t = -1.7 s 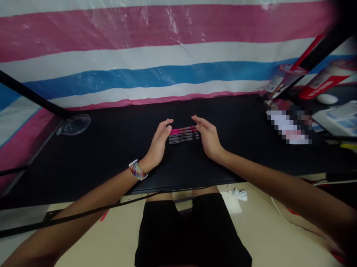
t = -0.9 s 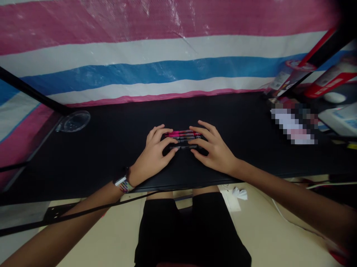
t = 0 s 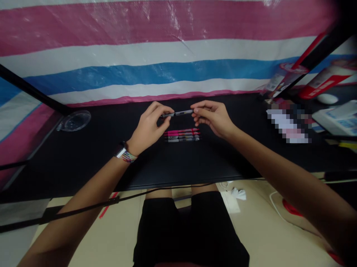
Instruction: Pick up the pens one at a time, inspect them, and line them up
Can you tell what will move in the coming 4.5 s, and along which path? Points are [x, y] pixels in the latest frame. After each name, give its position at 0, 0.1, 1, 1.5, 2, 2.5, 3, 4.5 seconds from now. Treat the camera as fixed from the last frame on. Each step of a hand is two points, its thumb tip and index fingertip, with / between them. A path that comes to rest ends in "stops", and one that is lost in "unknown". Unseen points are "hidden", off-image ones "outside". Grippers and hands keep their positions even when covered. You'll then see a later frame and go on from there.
left hand: [169, 117]/[174, 114] [170, 115]/[175, 110] [171, 113]/[169, 116] [170, 114]/[166, 113] [162, 106]/[161, 117] [165, 107]/[163, 122] [169, 114]/[166, 103] [170, 114]/[169, 111]
right hand: [192, 110]/[192, 109] [192, 105]/[193, 107] [190, 111]/[190, 110] [190, 109]/[190, 109] [196, 106]/[196, 104] [194, 108]/[194, 106] [190, 110]/[190, 108] [198, 105]/[188, 105]

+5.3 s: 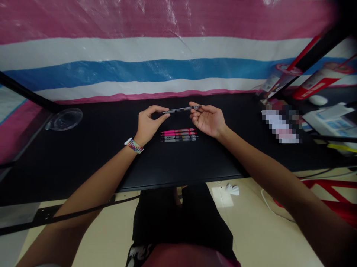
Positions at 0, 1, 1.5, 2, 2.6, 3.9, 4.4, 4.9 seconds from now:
grey and black gel pen: [180, 110] [182, 109] [180, 111] [180, 127] stops
grey and black gel pen: [180, 140] [180, 140] [180, 140] [180, 140] [180, 140] [179, 136] [178, 116] [177, 115]
left hand: [170, 115]/[168, 110] [173, 115]/[172, 111] [172, 114]/[171, 111] [171, 127]/[171, 126] [172, 127]/[171, 128] [171, 118]/[172, 124] [171, 117]/[170, 117] [171, 118]/[168, 120]
right hand: [200, 106]/[191, 103] [203, 104]/[195, 102] [196, 105]/[192, 107] [188, 127]/[187, 126] [190, 127]/[190, 128] [185, 137]/[184, 137] [189, 112]/[189, 113] [188, 114]/[189, 111]

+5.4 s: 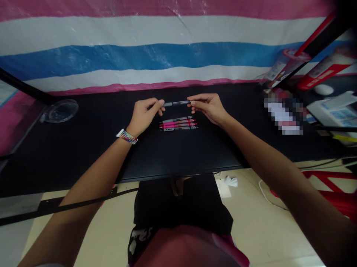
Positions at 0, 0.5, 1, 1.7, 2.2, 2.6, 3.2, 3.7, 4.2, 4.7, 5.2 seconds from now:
left hand: [166, 101]/[163, 109] [163, 99]/[161, 109] [160, 97]/[157, 105] [159, 98]/[160, 109] [168, 106]/[164, 93] [164, 100]/[166, 101] [166, 104]/[165, 101] [167, 103]/[165, 101] [167, 105]/[167, 102] [166, 101]/[166, 111] [171, 107]/[169, 107]
right hand: [187, 103]/[188, 100] [189, 102]/[189, 98] [192, 99]/[192, 96] [189, 105]/[188, 101] [189, 102]/[188, 99] [189, 103]/[188, 99] [195, 97]/[187, 94] [197, 95]/[189, 93] [196, 95]/[190, 95] [189, 98]/[187, 98] [191, 96]/[189, 97]

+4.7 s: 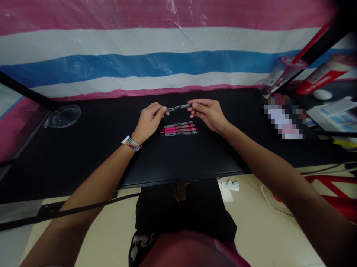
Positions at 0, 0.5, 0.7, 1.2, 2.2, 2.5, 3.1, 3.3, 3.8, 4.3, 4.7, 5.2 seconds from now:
grey and black gel pen: [179, 108] [181, 108] [182, 107] [181, 107] [179, 122] stops
grey and black gel pen: [180, 133] [180, 133] [180, 133] [180, 133] [180, 133] [180, 133] [180, 133] [180, 133] [175, 135] [175, 140] [176, 140] [178, 119]
left hand: [168, 107]/[168, 116] [172, 113]/[171, 113] [172, 112]/[171, 112] [173, 113]/[170, 113] [169, 124]/[172, 123] [169, 118]/[172, 118] [170, 113]/[173, 116] [169, 112]/[173, 116] [161, 107]/[165, 112] [162, 108]/[166, 113] [173, 112]/[172, 117] [179, 119]/[176, 120]
right hand: [190, 105]/[189, 104] [192, 103]/[190, 103] [198, 99]/[189, 100] [190, 104]/[188, 103] [188, 120]/[186, 122] [189, 118]/[186, 118] [190, 112]/[185, 109] [189, 113]/[184, 111] [178, 133]/[177, 138] [177, 143]/[174, 142] [179, 141]/[175, 142] [182, 122]/[180, 117]

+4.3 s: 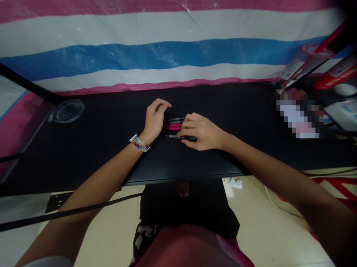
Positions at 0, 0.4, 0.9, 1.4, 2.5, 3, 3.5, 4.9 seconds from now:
grey and black gel pen: [180, 137] [180, 138] [183, 115] [181, 105] [184, 101] [186, 97] [181, 105] [186, 101]
left hand: [166, 103]/[170, 108] [177, 108]/[177, 113] [184, 115]/[181, 116] [176, 105]/[173, 108] [173, 103]/[167, 104] [162, 92]/[159, 108] [168, 98]/[164, 113] [174, 102]/[172, 106]
right hand: [181, 140]/[178, 139] [183, 138]/[180, 139] [187, 118]/[186, 113] [195, 105]/[195, 103] [197, 102]/[198, 99] [204, 96]/[205, 93] [195, 105]/[196, 101] [206, 94]/[194, 96]

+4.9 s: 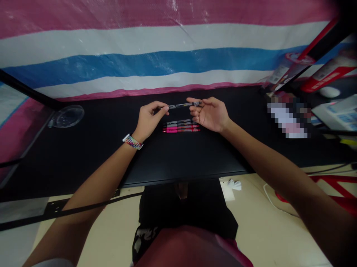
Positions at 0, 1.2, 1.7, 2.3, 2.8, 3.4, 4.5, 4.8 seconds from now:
grey and black gel pen: [182, 105] [185, 103] [182, 105] [181, 118] [181, 119] [181, 119] stops
pink gel pen: [181, 131] [181, 131] [181, 131] [181, 131] [181, 131] [181, 131] [180, 133] [182, 113]
left hand: [171, 106]/[169, 110] [172, 106]/[170, 110] [171, 106]/[169, 109] [171, 118]/[172, 120] [170, 119]/[173, 120] [170, 119]/[172, 120] [171, 112]/[172, 117] [177, 115]/[175, 116]
right hand: [201, 98]/[189, 100] [199, 96]/[190, 99] [195, 99]/[189, 101] [194, 118]/[189, 117] [195, 117]/[189, 118] [195, 117]/[190, 119] [186, 132]/[181, 135] [187, 114]/[187, 112]

